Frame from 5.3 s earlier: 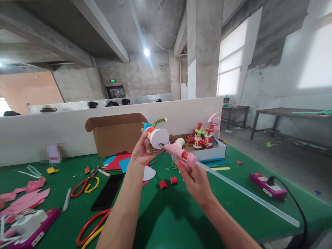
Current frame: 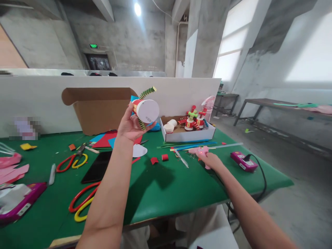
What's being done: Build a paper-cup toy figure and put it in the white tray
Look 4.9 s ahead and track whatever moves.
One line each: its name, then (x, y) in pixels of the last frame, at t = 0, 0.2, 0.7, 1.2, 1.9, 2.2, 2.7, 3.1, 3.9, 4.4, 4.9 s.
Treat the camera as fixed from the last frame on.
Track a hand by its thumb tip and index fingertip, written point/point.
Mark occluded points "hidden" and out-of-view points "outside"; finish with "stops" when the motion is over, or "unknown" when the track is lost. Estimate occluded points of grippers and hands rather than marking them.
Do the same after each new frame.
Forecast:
paper-cup toy figure with blue head: (144, 109) (144, 109) (142, 108) (145, 110) (147, 110) (147, 110) (148, 110) (151, 110) (154, 138) (156, 139) (158, 141)
small red paper roll: (165, 158) (165, 158) (164, 155) (171, 113) (163, 112) (164, 113) (165, 113) (170, 116) hidden hidden hidden
left hand: (131, 102)/(142, 105) (130, 101)/(142, 104) (128, 101)/(140, 103) (134, 104)/(143, 103) (139, 105)/(147, 103) (140, 105)/(147, 103) (142, 106)/(150, 103) (147, 105)/(153, 105) (159, 140)/(153, 139) (161, 143)/(155, 139) (162, 146)/(158, 141)
right hand: (198, 154)/(203, 163) (197, 150)/(203, 155) (165, 159)/(162, 154) (169, 121)/(168, 112) (163, 121)/(163, 114) (164, 121)/(164, 114) (166, 120)/(165, 115) (169, 122)/(171, 119) (155, 152)/(157, 148) (156, 153)/(158, 148) (165, 150)/(162, 150)

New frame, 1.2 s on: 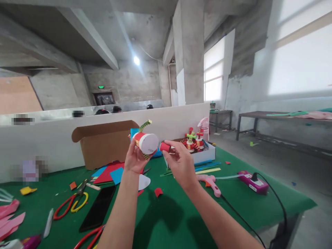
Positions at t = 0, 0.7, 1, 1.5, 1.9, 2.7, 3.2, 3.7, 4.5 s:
paper-cup toy figure with blue head: (144, 141) (146, 141) (146, 142) (147, 141) (150, 141) (156, 165) (157, 166) (159, 169) (159, 168)
small red paper roll: (165, 147) (158, 148) (158, 148) (159, 148) (164, 149) hidden hidden hidden hidden
left hand: (135, 137)/(142, 135) (139, 138)/(146, 135) (140, 138)/(146, 135) (142, 138)/(148, 135) (146, 138)/(151, 136) (160, 168)/(154, 167) (163, 170)/(156, 166) (164, 174)/(159, 168) (163, 175)/(158, 166)
right hand: (165, 151)/(164, 143) (161, 151)/(160, 145) (161, 151)/(161, 145) (163, 150)/(162, 146) (166, 151)/(167, 148) (158, 181)/(159, 176) (158, 182)/(160, 177) (167, 177)/(164, 178) (165, 174)/(162, 177)

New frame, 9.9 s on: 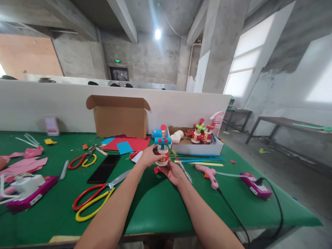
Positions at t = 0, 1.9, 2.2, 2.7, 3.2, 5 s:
paper-cup toy figure with blue head: (163, 150) (189, 133) stops
left hand: (165, 156)/(161, 147) (190, 137)/(189, 133) (189, 137)/(188, 133) (189, 137)/(187, 133) (185, 132)/(183, 129) (168, 157)/(167, 155)
right hand: (167, 157)/(163, 159) (154, 165)/(149, 178) (152, 168)/(149, 177) (151, 172)/(148, 178) (151, 172)/(149, 176) unknown

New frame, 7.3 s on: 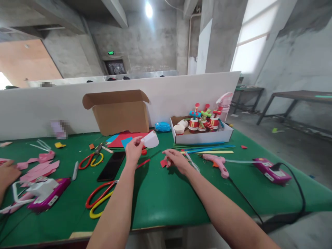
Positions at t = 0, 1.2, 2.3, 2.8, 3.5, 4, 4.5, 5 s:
small curled red paper piece: (164, 163) (164, 163) (164, 163) (163, 163) (162, 161) (198, 143) (199, 150) (199, 150)
fan-shaped white and brown cardboard piece: hidden (162, 150) (165, 149) (152, 142) (153, 144) (153, 143) (164, 149) (162, 154)
right hand: (164, 150)/(162, 153) (168, 150)/(170, 151) (169, 147)/(170, 151) (164, 168)/(161, 160) (162, 163)/(160, 161) (195, 141)/(193, 138) (162, 154)/(164, 152) (167, 149)/(170, 155)

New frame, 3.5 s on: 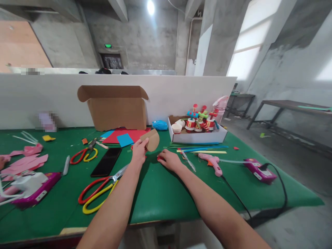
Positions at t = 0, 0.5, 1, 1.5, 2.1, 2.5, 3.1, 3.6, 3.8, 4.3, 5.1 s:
small curled red paper piece: (159, 158) (195, 142) (196, 148) stops
fan-shaped white and brown cardboard piece: (151, 140) (152, 140) (163, 146) (162, 151) (160, 148) (167, 152) (164, 154) (162, 146) (164, 147) (164, 150) (163, 152)
left hand: (151, 137)/(148, 137) (151, 136)/(149, 138) (163, 144)/(160, 143) (160, 141)/(162, 144) (155, 136)/(160, 139) (164, 147)/(165, 148) (163, 143)/(168, 150) (159, 138)/(164, 143) (165, 146)/(164, 146) stops
right hand: (159, 160)/(157, 158) (192, 140)/(190, 137) (160, 151)/(162, 149) (165, 146)/(168, 153) (167, 147)/(165, 148) (171, 142)/(170, 145) (162, 151)/(162, 155) (166, 147)/(165, 148) (170, 143)/(168, 143) (167, 152)/(164, 150) (168, 147)/(165, 145)

